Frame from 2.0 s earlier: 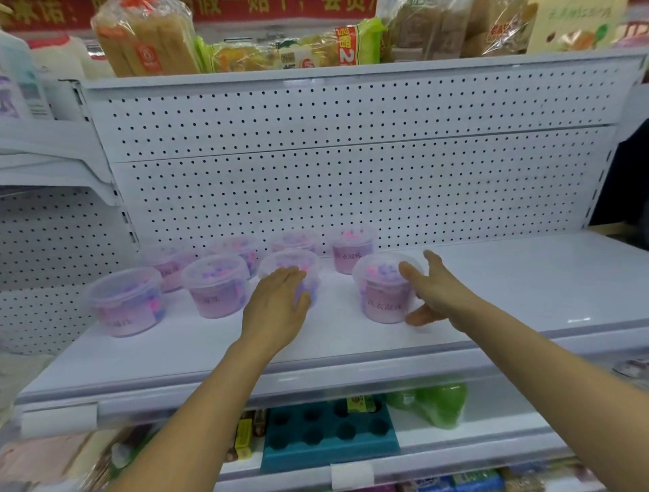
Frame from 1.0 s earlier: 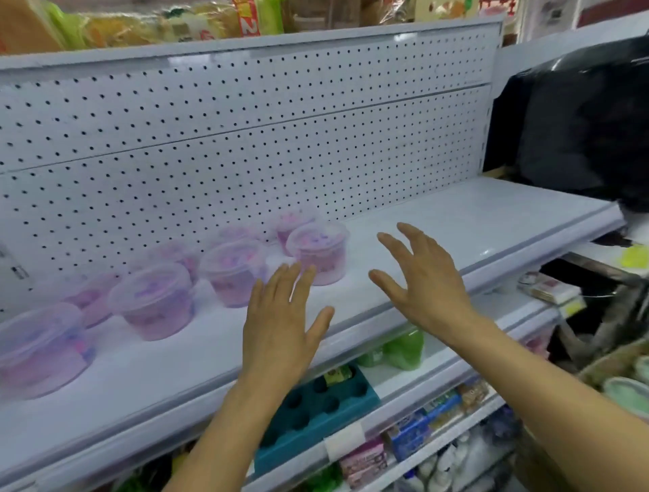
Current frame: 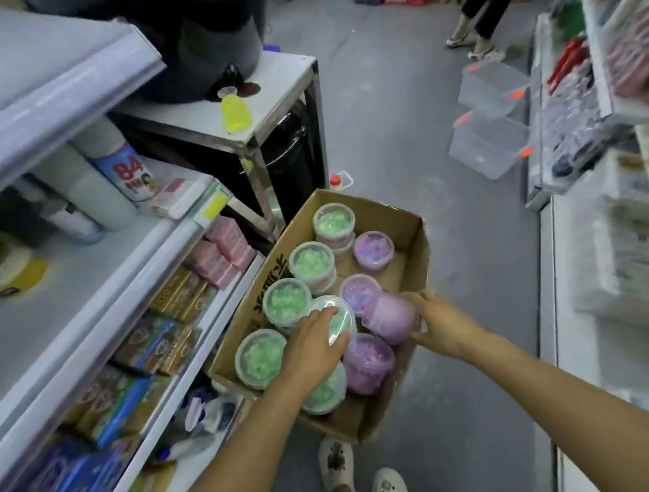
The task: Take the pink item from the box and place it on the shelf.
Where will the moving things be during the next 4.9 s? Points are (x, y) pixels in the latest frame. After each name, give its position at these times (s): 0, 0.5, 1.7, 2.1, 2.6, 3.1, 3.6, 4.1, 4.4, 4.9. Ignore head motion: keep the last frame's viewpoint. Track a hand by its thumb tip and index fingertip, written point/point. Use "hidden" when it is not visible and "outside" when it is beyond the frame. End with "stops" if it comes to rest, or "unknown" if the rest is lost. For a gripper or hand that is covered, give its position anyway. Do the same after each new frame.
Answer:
clear tub of pink pods: (359, 294) (363, 292) (319, 241) (192, 298) hidden hidden hidden hidden hidden hidden
clear tub of pink pods: (389, 317) (380, 311) (382, 246) (301, 281) hidden hidden hidden hidden hidden hidden
left hand: (346, 332)/(336, 306) (359, 278)/(359, 268) (295, 243)/(293, 242) (140, 311)/(147, 315) unknown
right hand: (407, 333)/(399, 292) (378, 333)/(379, 283) (374, 216)/(379, 237) (314, 200)/(296, 259) unknown

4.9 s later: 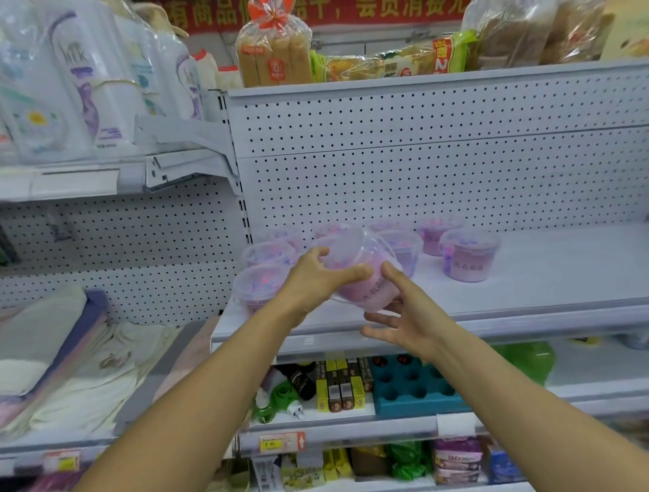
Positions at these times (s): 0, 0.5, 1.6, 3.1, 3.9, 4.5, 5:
clear tub of pink pods: (362, 268) (350, 276) (340, 285) stops
left hand: (372, 269)/(334, 246) (363, 293)/(336, 226) (385, 320)/(366, 279) outside outside outside outside
right hand: (380, 267)/(368, 284) (377, 259)/(375, 242) (429, 316)/(436, 277) outside outside outside outside

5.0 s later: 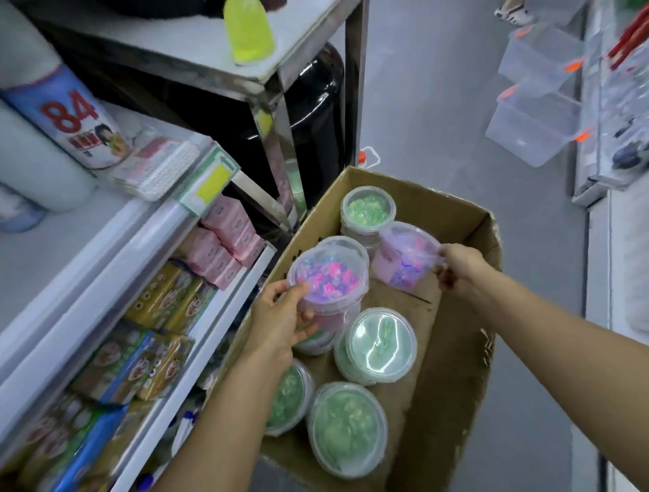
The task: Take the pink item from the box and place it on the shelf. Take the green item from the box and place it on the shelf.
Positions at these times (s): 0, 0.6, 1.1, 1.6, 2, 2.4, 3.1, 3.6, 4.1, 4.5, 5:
clear tub of pink pods: (328, 284) outside hidden hidden hidden hidden hidden hidden hidden hidden hidden
clear tub of pink pods: (406, 257) outside hidden hidden hidden hidden hidden hidden hidden hidden hidden
right hand: (439, 257)/(433, 256) outside unknown

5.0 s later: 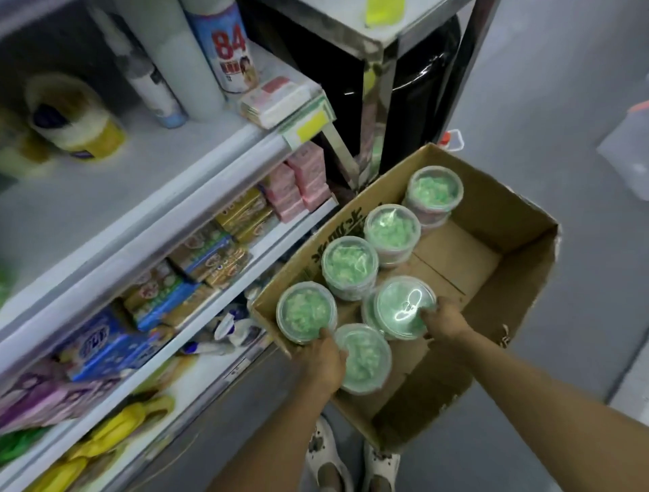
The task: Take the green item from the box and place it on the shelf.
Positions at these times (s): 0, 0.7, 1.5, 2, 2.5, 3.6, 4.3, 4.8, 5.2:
clear tub of green pods: (361, 358) (298, 320) hidden hidden hidden outside outside outside outside
clear tub of green pods: (403, 307) (395, 248) outside outside outside outside outside stops
left hand: (345, 347)/(327, 334) (251, 302)/(265, 309) unknown
right hand: (421, 309)/(428, 308) (446, 234)/(431, 220) unknown

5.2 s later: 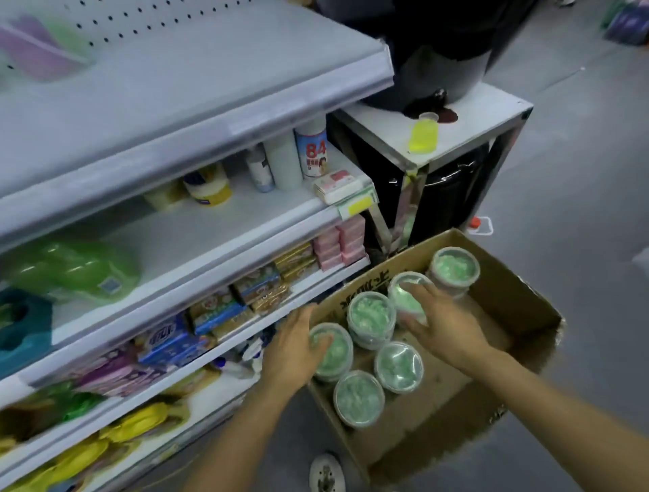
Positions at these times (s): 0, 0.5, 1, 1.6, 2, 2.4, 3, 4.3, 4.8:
clear tub of green pods: (331, 350) (332, 349) (335, 347) (322, 327) (325, 341) (330, 341) (319, 330) outside (23, 44)
clear tub of green pods: (371, 317) (370, 316) (376, 323) (388, 330) (392, 343) (383, 335) (383, 292) (124, 20) outside
clear tub of green pods: (409, 294) (409, 294) (408, 296) (417, 364) (403, 405) (395, 394) (438, 419) hidden hidden
left hand: (333, 330)/(318, 303) (322, 342)/(314, 326) (323, 329)/(324, 329) (288, 305)/(299, 309) (291, 326)/(299, 326) (299, 325)/(307, 328) (285, 316)/(292, 316) outside outside
right hand: (399, 314)/(401, 280) (385, 320)/(390, 314) (400, 310)/(404, 316) (426, 338)/(424, 331) (414, 354)/(416, 358) (398, 359)/(398, 355) (411, 298)/(411, 299) outside outside

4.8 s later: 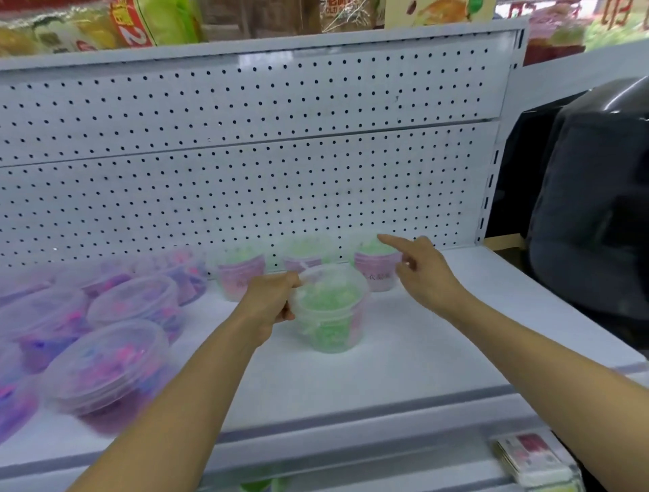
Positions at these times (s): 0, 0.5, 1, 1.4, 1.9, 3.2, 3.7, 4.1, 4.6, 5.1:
clear tub of green pods: (330, 306) (442, 299) (454, 249) (456, 247) (469, 259) stops
clear tub of green pods: (376, 262) (382, 261) (386, 252) (391, 253) (390, 268) stops
left hand: (299, 286)/(304, 285) (376, 263)/(377, 248) (390, 260)/(394, 239) (400, 266)/(397, 233) outside/(525, 459) outside outside outside outside outside
right hand: (402, 263)/(380, 233) (461, 314)/(451, 288) (466, 248)/(462, 240) (461, 257)/(462, 220) outside/(600, 449) outside outside outside outside outside

